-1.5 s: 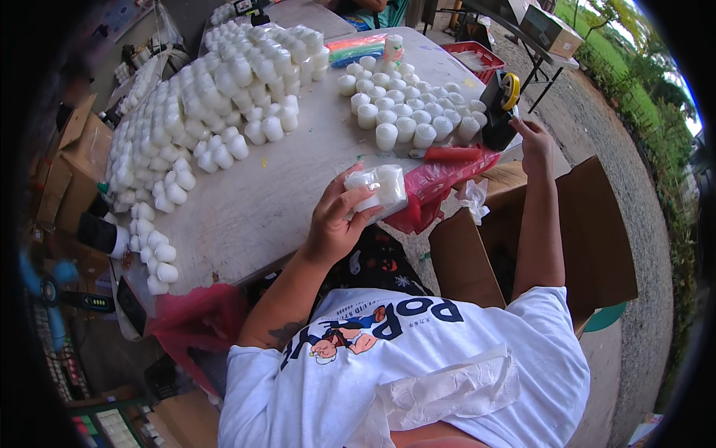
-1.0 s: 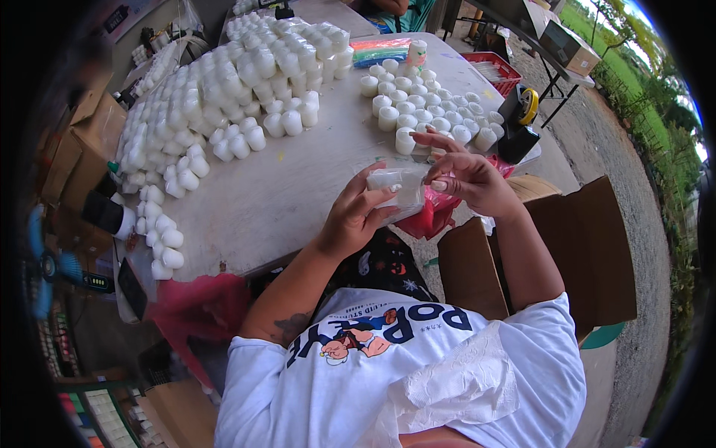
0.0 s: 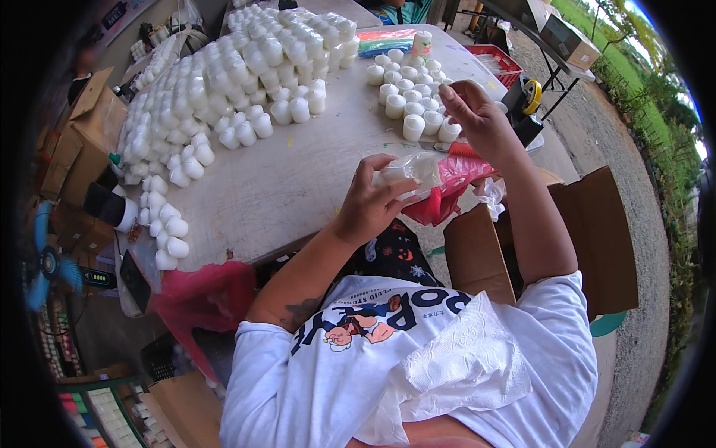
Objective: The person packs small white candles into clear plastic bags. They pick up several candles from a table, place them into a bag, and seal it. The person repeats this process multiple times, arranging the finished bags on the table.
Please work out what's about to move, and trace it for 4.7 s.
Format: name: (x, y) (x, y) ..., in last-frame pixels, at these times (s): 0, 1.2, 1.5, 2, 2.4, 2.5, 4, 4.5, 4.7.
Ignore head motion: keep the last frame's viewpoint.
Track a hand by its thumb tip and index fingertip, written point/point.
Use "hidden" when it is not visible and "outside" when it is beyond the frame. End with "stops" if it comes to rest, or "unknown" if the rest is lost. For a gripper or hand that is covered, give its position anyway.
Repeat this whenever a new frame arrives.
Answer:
clear bag packed with white candles: (407, 176) (394, 197) (398, 194) (382, 202) (387, 200) (388, 201) (401, 201) (394, 192) (387, 207)
left hand: (410, 199)/(417, 187) (411, 217)/(394, 178) (410, 211)/(397, 174) (396, 211)/(385, 178) (390, 211)/(381, 180) (392, 214)/(384, 183) (409, 211)/(397, 175) (392, 209)/(390, 170) (389, 223)/(387, 189)
right hand: (428, 103)/(427, 104) (535, 112)/(531, 115) (535, 146)/(531, 147) (411, 188)/(413, 132) (440, 210)/(437, 192) (432, 213)/(434, 195) (529, 139)/(527, 137) (447, 204)/(448, 190) (418, 206)/(423, 186)

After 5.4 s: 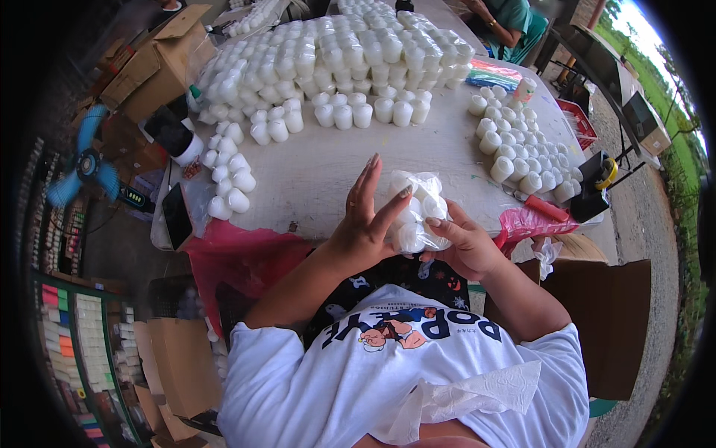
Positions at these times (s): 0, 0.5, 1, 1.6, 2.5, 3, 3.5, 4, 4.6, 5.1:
clear bag packed with white candles: (417, 211) (269, 109) (231, 42) (240, 46) stops
left hand: (407, 240)/(416, 205) (249, 115)/(243, 102) (218, 35)/(220, 36) (235, 36)/(225, 38) (237, 112)/(208, 98) (239, 111)/(222, 94) (235, 93)/(225, 87) (244, 94)/(235, 87) (222, 117)/(207, 95) (204, 90)/(189, 84)
right hand: (434, 218)/(426, 197) (354, 205)/(357, 170) (354, 227)/(358, 208) (355, 225)/(356, 209) (335, 246)/(325, 233) (333, 246)/(323, 234) (333, 246)/(323, 233) (320, 88)/(296, 68) (343, 189)/(317, 155) (317, 221)/(301, 186)

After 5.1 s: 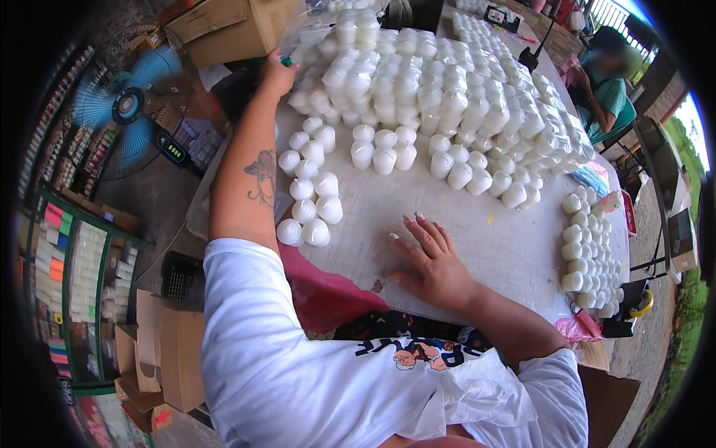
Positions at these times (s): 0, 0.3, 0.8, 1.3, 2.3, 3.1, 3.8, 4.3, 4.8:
small bottle with green cap: (285, 64) (284, 67) hidden hidden (283, 79) stops
large clear plastic bag: (308, 31) (308, 31) (304, 28) (306, 31) (301, 20) (179, 135) (113, 298) (134, 315) (123, 325)
left hand: (296, 65)/(279, 50) (281, 69)/(272, 56) (308, 46)/(298, 45) (312, 55)/(305, 53) (295, 28)/(285, 37) unknown
right hand: (398, 278)/(395, 238) (398, 279)/(396, 238) (396, 288)/(395, 245) (397, 287)/(397, 246) (399, 286)/(398, 247) (406, 275)/(398, 246) (405, 264)/(403, 239) (403, 265)/(403, 239) (424, 277)/(422, 254)

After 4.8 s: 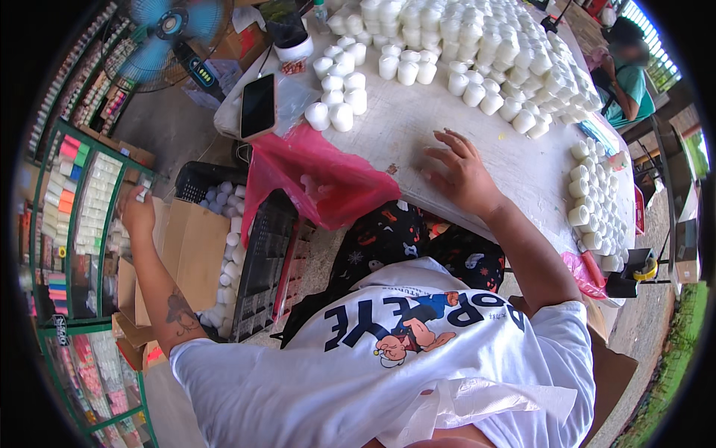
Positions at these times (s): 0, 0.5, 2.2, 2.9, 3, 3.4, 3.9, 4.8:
large clear plastic bag: (125, 230) (144, 274) stops
small clear plastic bag: hidden hidden (287, 107) (281, 102) (281, 101) (408, 181) (532, 172) (541, 124)
left hand: (153, 191)/(147, 186) (313, 79)/(305, 64) (271, 127)/(222, 102) (299, 137)/(275, 109) (299, 136)/(275, 110) (399, 223)/(409, 131) (524, 153)/(517, 170) (520, 115)/(526, 105)
right hand: (433, 176)/(431, 153) (402, 171)/(412, 112) (310, 130)/(305, 117) (294, 116)/(295, 108) (296, 114)/(295, 106) (424, 169)/(441, 183) (552, 166)/(546, 161) (535, 148)/(536, 135)

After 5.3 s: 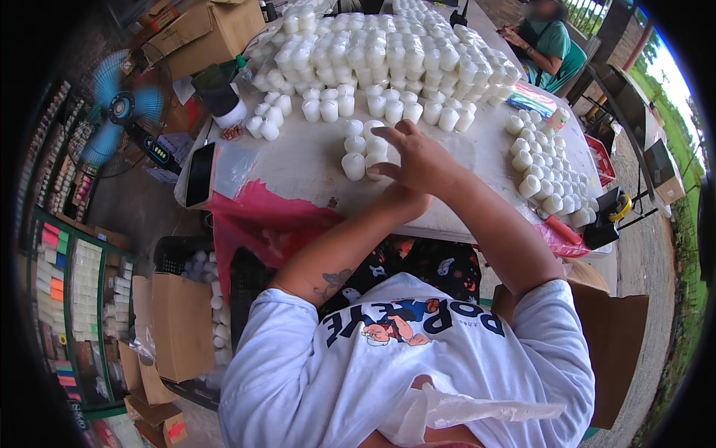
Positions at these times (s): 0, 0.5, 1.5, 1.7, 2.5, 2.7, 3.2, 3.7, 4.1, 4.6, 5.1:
small clear plastic bag: (454, 146) (451, 166) (415, 157) (414, 153) (430, 165) (429, 169) (421, 162) (422, 159) stops
small white candle: (354, 166) (354, 171) hidden hidden (446, 172) (446, 174) (440, 164) (444, 164) (448, 163) (447, 160) (445, 158)
small white candle: (376, 165) hidden hidden hidden (454, 201) (442, 191) (424, 171) (428, 170) stops
small white candle: (377, 146) (377, 146) (377, 146) (377, 146) (377, 146) (377, 146) (377, 146) (381, 148) (470, 190) (446, 177) (427, 167)
left hand: (435, 187)/(439, 170) (437, 196)/(444, 182) (439, 198)/(451, 166) (438, 199)/(453, 171) (426, 190)/(446, 164) (425, 192)/(448, 167) (428, 200)/(452, 183) (435, 210)/(453, 200) (433, 205)/(455, 179) (433, 206)/(458, 180) (435, 213)/(452, 200)
right hand: (381, 167)/(377, 134) (362, 183)/(349, 164) (449, 198)/(458, 180) (444, 186)/(459, 175) (450, 213)/(460, 190) (439, 205)/(451, 185) (446, 184)/(443, 156) (387, 164)/(392, 132) (463, 201)/(476, 179) (450, 185)/(468, 163) (417, 146)/(406, 111)

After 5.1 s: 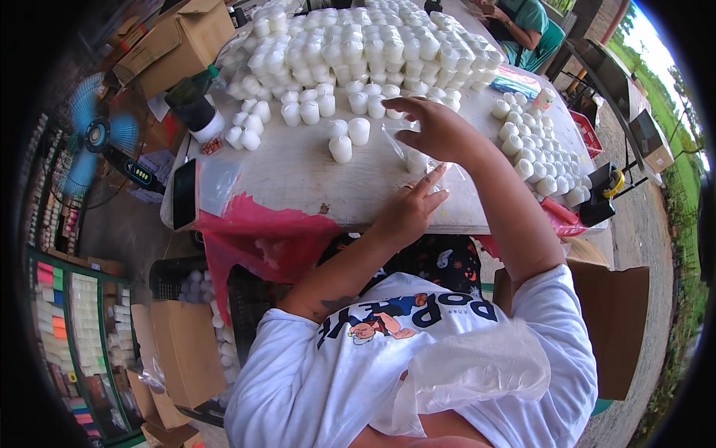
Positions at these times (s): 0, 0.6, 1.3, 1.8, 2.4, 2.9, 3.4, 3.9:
small clear plastic bag: (409, 149) (416, 149) (416, 152) (419, 151) (422, 157) (431, 167) (426, 160) (425, 159)
small white candle: (358, 131) (457, 192) (442, 171) hidden hidden (438, 158) stops
small white candle: (340, 149) (340, 149) (340, 149) (340, 149) (399, 139) (449, 209) (439, 186) (439, 180)
left hand: (430, 207)/(446, 192) (431, 203)/(444, 176) (425, 205)/(441, 168) (433, 209)/(447, 182) (432, 207)/(434, 184) (409, 129)/(400, 112) (419, 195)/(419, 168) (403, 176)/(392, 137)
right hand: (406, 141)/(391, 105) (459, 207)/(469, 182) (442, 200)/(448, 187) (448, 184)/(444, 144) (399, 159)/(391, 129) (446, 223)/(464, 184) (439, 200)/(458, 162) (440, 195)/(452, 165)

